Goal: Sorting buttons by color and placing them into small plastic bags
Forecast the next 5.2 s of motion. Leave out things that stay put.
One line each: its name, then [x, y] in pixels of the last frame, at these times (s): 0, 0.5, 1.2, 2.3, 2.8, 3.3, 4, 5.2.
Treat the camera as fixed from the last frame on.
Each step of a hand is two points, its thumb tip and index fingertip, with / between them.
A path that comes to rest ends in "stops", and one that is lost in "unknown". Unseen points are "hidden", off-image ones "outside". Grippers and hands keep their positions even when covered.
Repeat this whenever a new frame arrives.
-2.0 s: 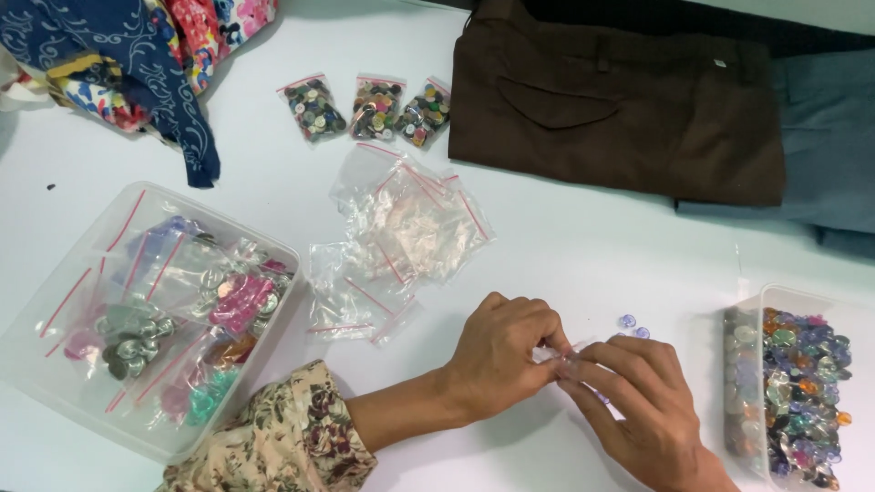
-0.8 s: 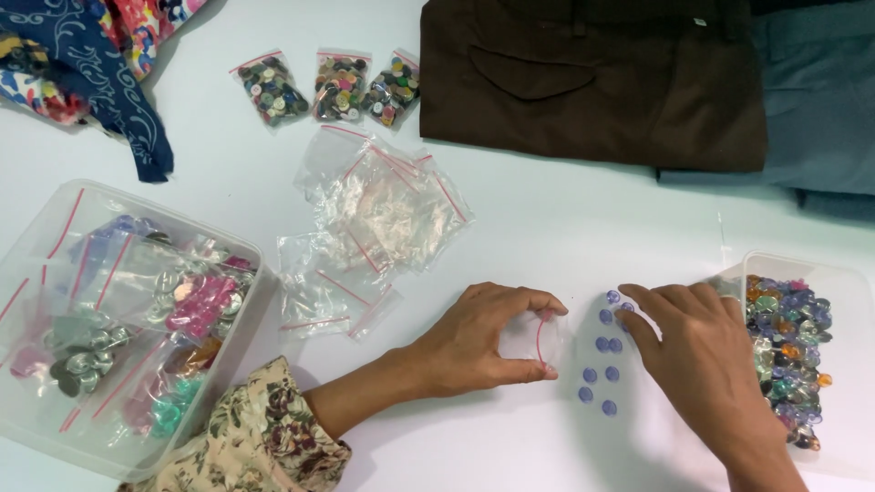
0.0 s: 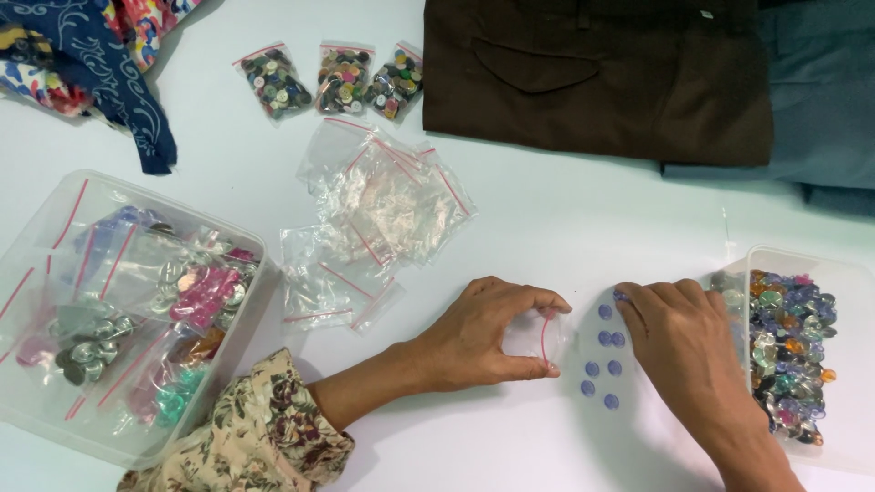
translucent purple button: [619, 294] [591, 319] [520, 323] hidden hidden hidden hidden hidden
translucent purple button: [628, 310] [628, 310] [628, 310] [601, 322] hidden hidden hidden hidden
translucent purple button: [614, 368] [614, 368] [614, 368] [614, 368] [614, 368] [614, 368] [614, 368] [593, 358]
right hand: [624, 307]/[624, 291] [595, 334]/[590, 304] [634, 325]/[636, 298] [595, 338]/[592, 311] [607, 339]/[604, 310] [610, 347]/[605, 325] [598, 346]/[594, 317] [583, 372]/[579, 357]

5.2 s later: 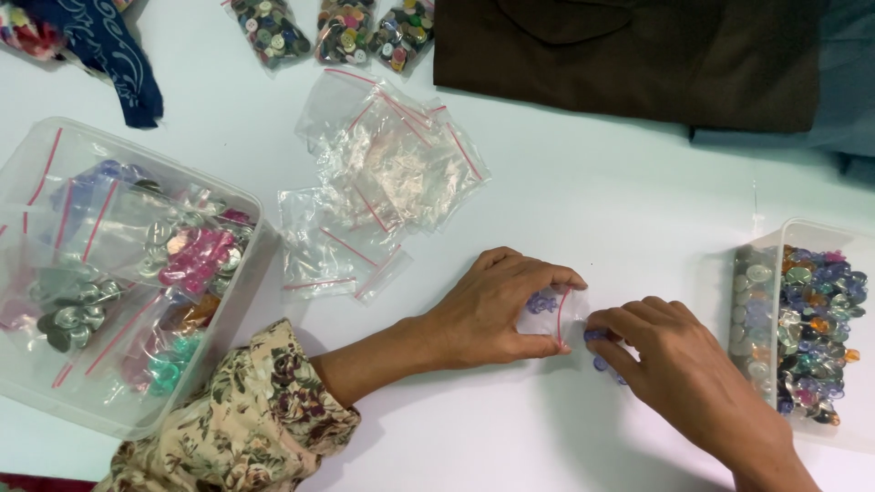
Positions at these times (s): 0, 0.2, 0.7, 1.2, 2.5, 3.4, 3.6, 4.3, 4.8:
small clear zip bag with red seal: [552, 314] [552, 315] [552, 316] [553, 317] [562, 332] [608, 308] [606, 311] [591, 315] [581, 303]
translucent purple button: [592, 335] [593, 333] [570, 323] hidden hidden hidden hidden hidden hidden
left hand: [564, 353]/[577, 289] [565, 354]/[579, 289] [568, 351]/[580, 293] [567, 355]/[580, 291] [579, 383]/[607, 319] [556, 298]/[571, 256] [554, 302]/[568, 272] [563, 321]/[559, 308] [566, 326]/[557, 303]
right hand: [592, 347]/[588, 332] [593, 346]/[590, 332] [596, 340]/[598, 310] [618, 382]/[608, 345] [596, 363]/[589, 347] [638, 314]/[643, 308] [643, 310]/[643, 307] [629, 312]/[620, 300] [573, 321]/[562, 299]

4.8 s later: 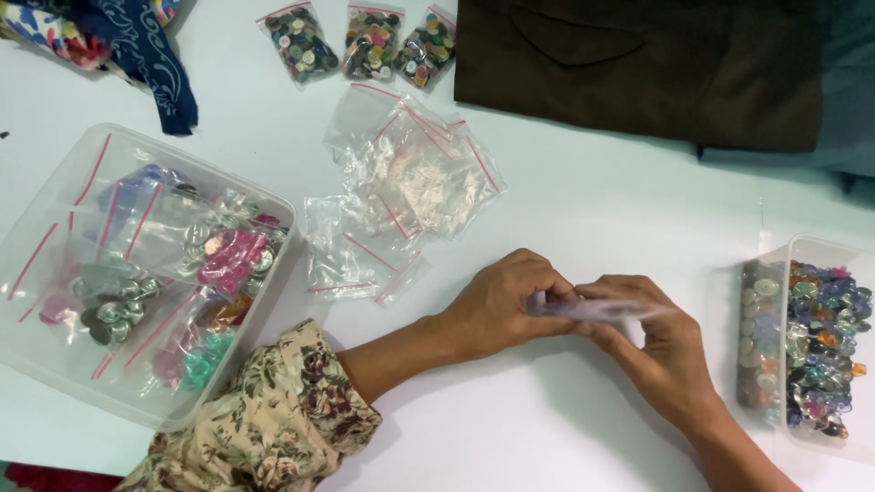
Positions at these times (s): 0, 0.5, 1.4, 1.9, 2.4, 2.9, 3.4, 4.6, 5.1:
small clear zip bag with red seal: [595, 309] [613, 289] [606, 284] [595, 285] [588, 293] [599, 277] [605, 287] [591, 279] [595, 283]
left hand: [580, 330]/[571, 309] [579, 327]/[569, 309] [585, 319]/[579, 309] [578, 310]/[571, 307] stops
right hand: [587, 327]/[576, 305] [603, 320]/[600, 298] [608, 311]/[598, 303] [601, 313]/[595, 312] [597, 317]/[596, 322] [595, 317]/[596, 312] [602, 320]/[605, 323] [605, 306]/[606, 302] [602, 309]/[599, 293]

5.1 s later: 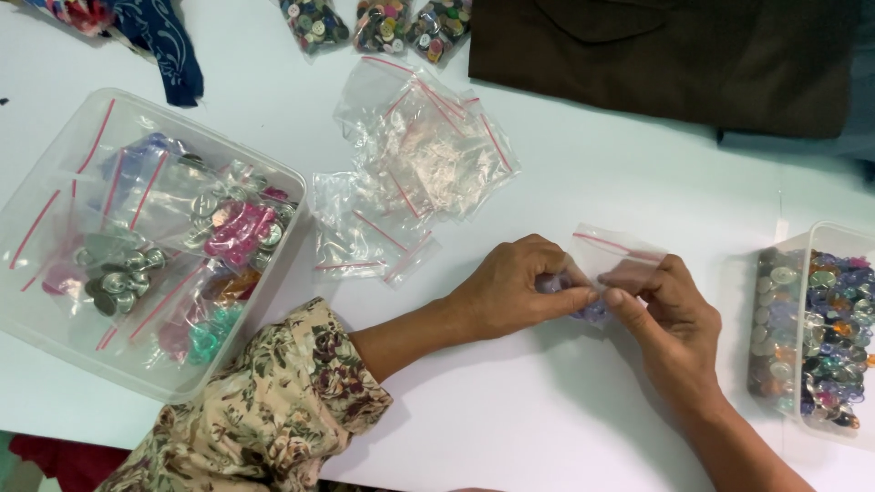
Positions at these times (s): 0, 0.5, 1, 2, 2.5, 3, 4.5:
small clear zip bag with red seal: [606, 269] [606, 279] [603, 278] [607, 274] [616, 270] [593, 288] [590, 295]
left hand: [590, 298]/[585, 299] [588, 307]/[573, 303] [588, 301]/[583, 299] [590, 297]/[579, 295] [586, 269]/[591, 267] [590, 292]/[577, 295] [590, 286]/[584, 286]
right hand: [611, 296]/[608, 280] [595, 299]/[594, 286] [628, 293]/[628, 285] [602, 299]/[601, 291] [631, 290]/[628, 278] [607, 299]/[599, 290] [619, 294]/[618, 282]

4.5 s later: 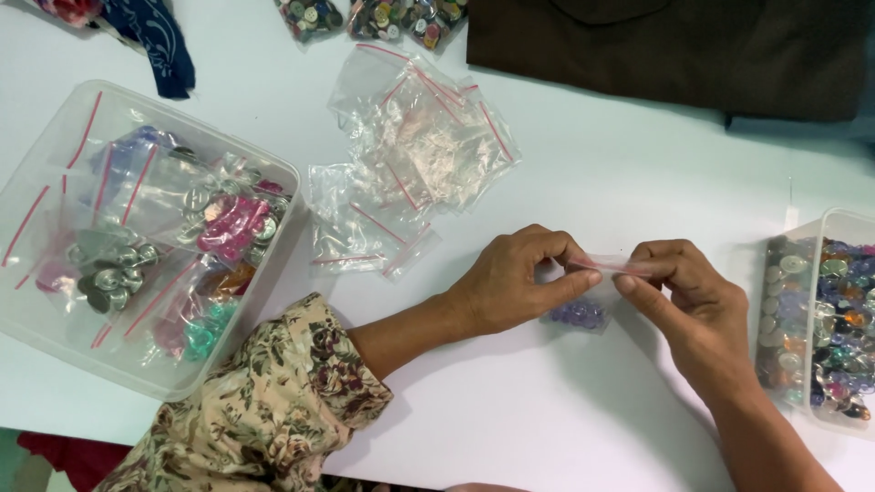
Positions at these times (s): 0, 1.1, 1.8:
small clear zip bag with red seal: [593, 288] [591, 307] [598, 282]
left hand: [593, 279]/[587, 279] [596, 293]/[593, 288] [585, 257]/[580, 256]
right hand: [623, 287]/[623, 274] [619, 297]/[617, 286] [594, 307]/[593, 301]

